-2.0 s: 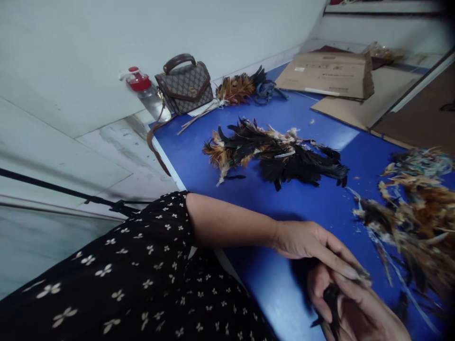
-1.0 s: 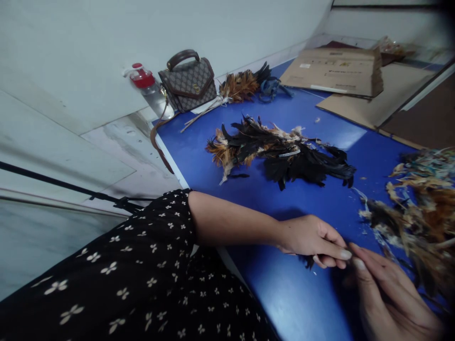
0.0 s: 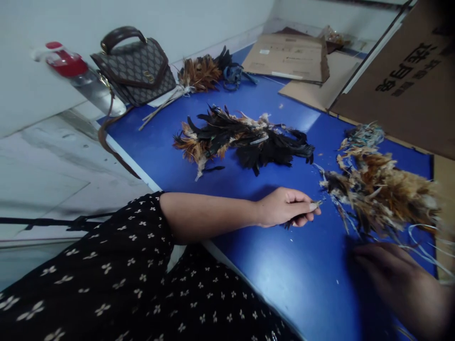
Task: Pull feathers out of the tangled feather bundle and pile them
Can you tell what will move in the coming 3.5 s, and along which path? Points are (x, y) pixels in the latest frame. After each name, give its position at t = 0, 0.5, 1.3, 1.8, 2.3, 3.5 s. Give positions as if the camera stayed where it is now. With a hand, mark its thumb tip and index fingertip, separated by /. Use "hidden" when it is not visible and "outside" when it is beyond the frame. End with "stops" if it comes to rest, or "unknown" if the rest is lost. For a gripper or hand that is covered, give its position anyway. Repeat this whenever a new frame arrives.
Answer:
small bunch of dark feathers: (299, 217) (300, 216) (301, 230) (302, 222) (299, 229) (301, 213)
single dark feather: hidden (345, 220) (324, 223) hidden hidden hidden
left hand: (322, 206)/(317, 214) (329, 209)/(320, 215) (320, 222)/(322, 230) (325, 221)/(319, 224) (332, 232)/(317, 232) (330, 210)/(322, 213)

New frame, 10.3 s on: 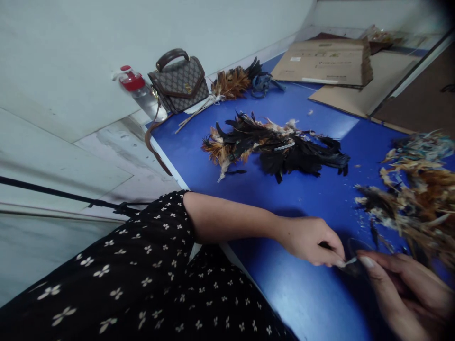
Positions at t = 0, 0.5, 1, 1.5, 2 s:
small bunch of dark feathers: (327, 249) (329, 237) (329, 231) stops
dark feather with pale quill: hidden (348, 246) (362, 242) (349, 247) (360, 240)
left hand: (342, 281)/(335, 268) (338, 248)/(337, 251) (356, 243)/(352, 247) (333, 262)/(327, 262) (354, 247)/(351, 244)

